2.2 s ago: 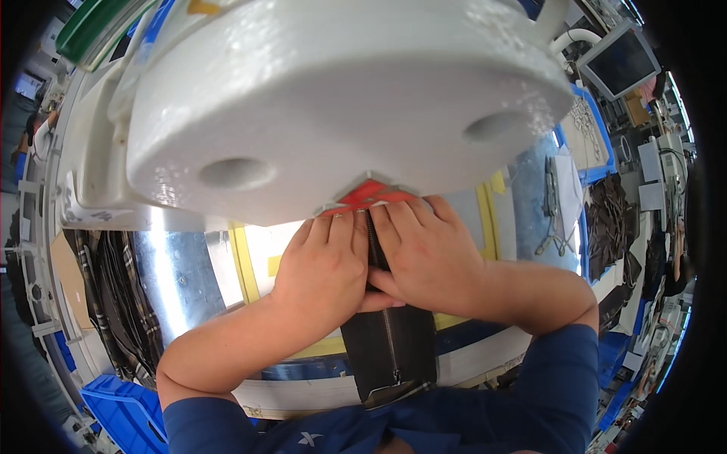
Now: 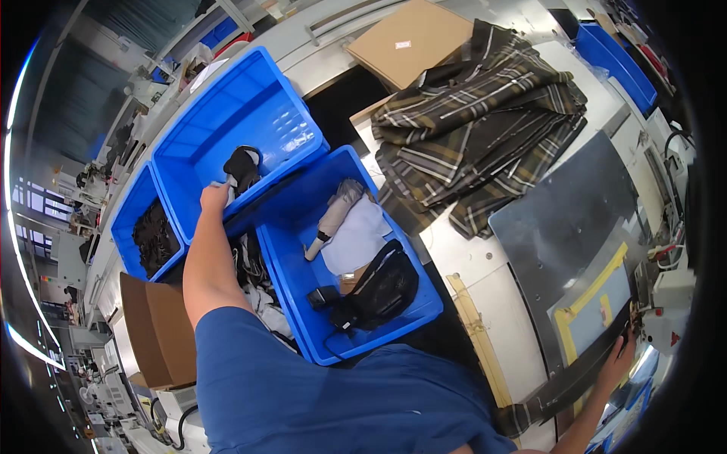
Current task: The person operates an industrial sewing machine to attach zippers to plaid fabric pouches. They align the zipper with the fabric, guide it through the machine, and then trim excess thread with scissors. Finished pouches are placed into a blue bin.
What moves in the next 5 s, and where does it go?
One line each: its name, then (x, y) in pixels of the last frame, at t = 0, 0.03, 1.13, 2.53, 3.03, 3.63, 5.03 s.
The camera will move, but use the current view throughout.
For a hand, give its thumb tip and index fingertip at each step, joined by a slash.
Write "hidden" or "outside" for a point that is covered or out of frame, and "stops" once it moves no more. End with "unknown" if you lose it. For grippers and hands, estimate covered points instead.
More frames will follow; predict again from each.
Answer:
stack of dark zippered pouches with white lining: (241, 170) (242, 171) (245, 167) (353, 90) (573, 218) (577, 225) (585, 222)
left hand: (228, 186)/(216, 191) (231, 185)/(219, 190) (253, 168)/(234, 165) (330, 89)/(337, 70) (555, 183)/(561, 143) (564, 165)/(583, 159) (561, 223)/(566, 205)
right hand: (623, 338)/(631, 329) (623, 339)/(632, 330) (629, 344)/(636, 339) (619, 341)/(628, 337) (613, 337)/(623, 334) stops

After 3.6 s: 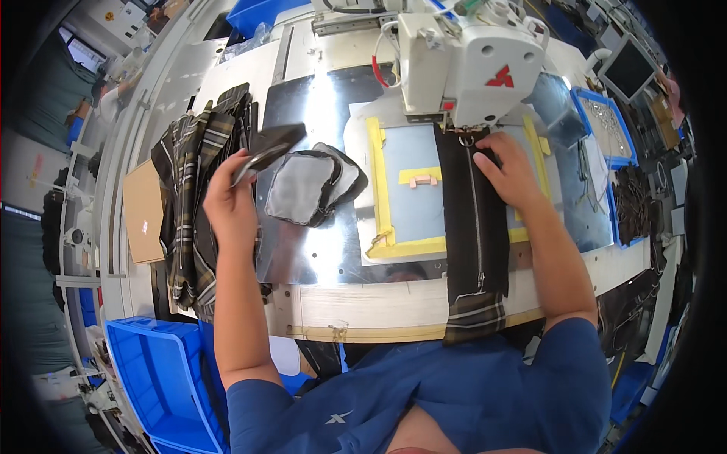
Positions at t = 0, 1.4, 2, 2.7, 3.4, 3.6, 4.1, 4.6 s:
stack of dark zippered pouches with white lining: (312, 185) (315, 172) (290, 171) (293, 153) stops
small bunch of dark zippered pouches with white lining: hidden hidden hidden hidden (206, 361) (208, 358) (149, 362) (367, 262)
left hand: (249, 181)/(249, 159) (303, 202)/(289, 189) (278, 184)/(276, 182) (254, 228)/(223, 210) (201, 372)/(193, 374) (212, 373)/(211, 375) (143, 373)/(150, 375) (303, 287)/(318, 293)
right hand: (477, 158)/(482, 146) (474, 156)/(479, 151) (475, 158)/(481, 152) (485, 157)/(485, 152) (513, 126)/(510, 125) (511, 124)/(509, 123) (509, 129)/(508, 127) (381, 275)/(358, 230)

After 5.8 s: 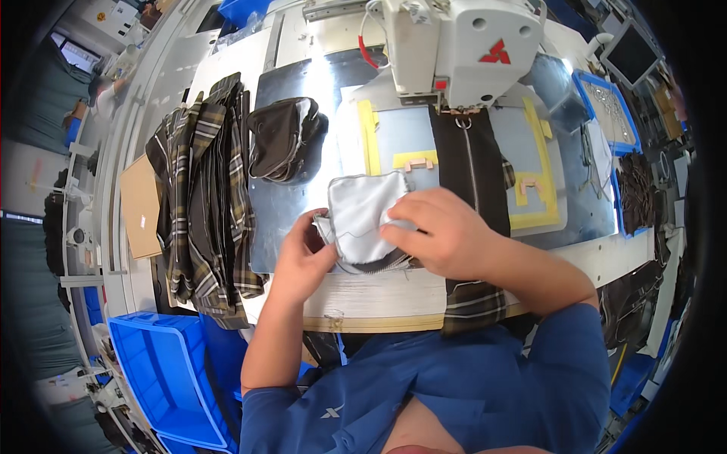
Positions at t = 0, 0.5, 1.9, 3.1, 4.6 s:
small bunch of dark zippered pouches with white lining: (369, 221) (380, 208) (368, 226) (190, 146) (206, 190)
left hand: (343, 242)/(327, 214) (250, 132)/(245, 130) (363, 244)/(354, 212) (174, 157)/(182, 144) (188, 190)/(199, 167)
right hand: (408, 244)/(391, 230) (415, 230)/(400, 222) (411, 250)/(389, 235) (385, 258)/(377, 235) (339, 195)/(315, 169)

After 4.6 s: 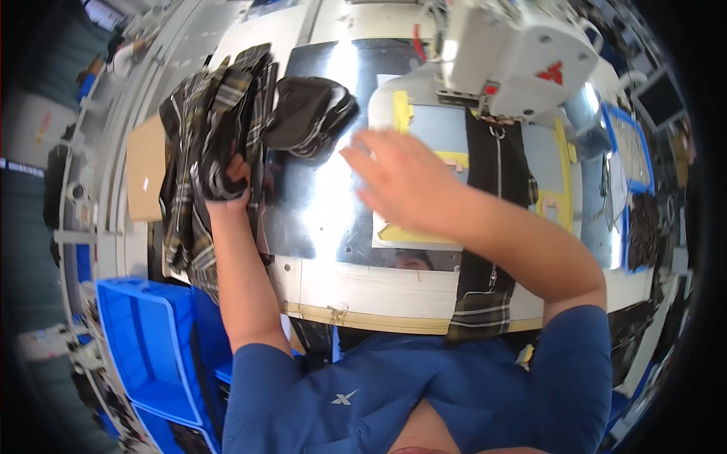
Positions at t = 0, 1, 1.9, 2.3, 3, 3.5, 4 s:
stack of dark zippered pouches with white lining: (310, 116) (310, 119) (310, 126) (304, 117) (266, 159) (325, 97) (322, 98)
small bunch of dark zippered pouches with white lining: (222, 157) (237, 143) (239, 142) (250, 140) (281, 156) hidden hidden
left hand: (202, 154)/(218, 132) (224, 141)/(231, 121) (225, 140)/(234, 121) (220, 140)/(237, 123) (234, 133)/(254, 112) (228, 128)/(246, 120) (153, 345)/(148, 341)
right hand: (367, 183)/(348, 152) (320, 103)/(323, 82) (319, 37)/(324, 39) (343, 112)/(358, 122) (270, 125)/(284, 95) (352, 63)/(374, 44) (469, 99)/(464, 98)

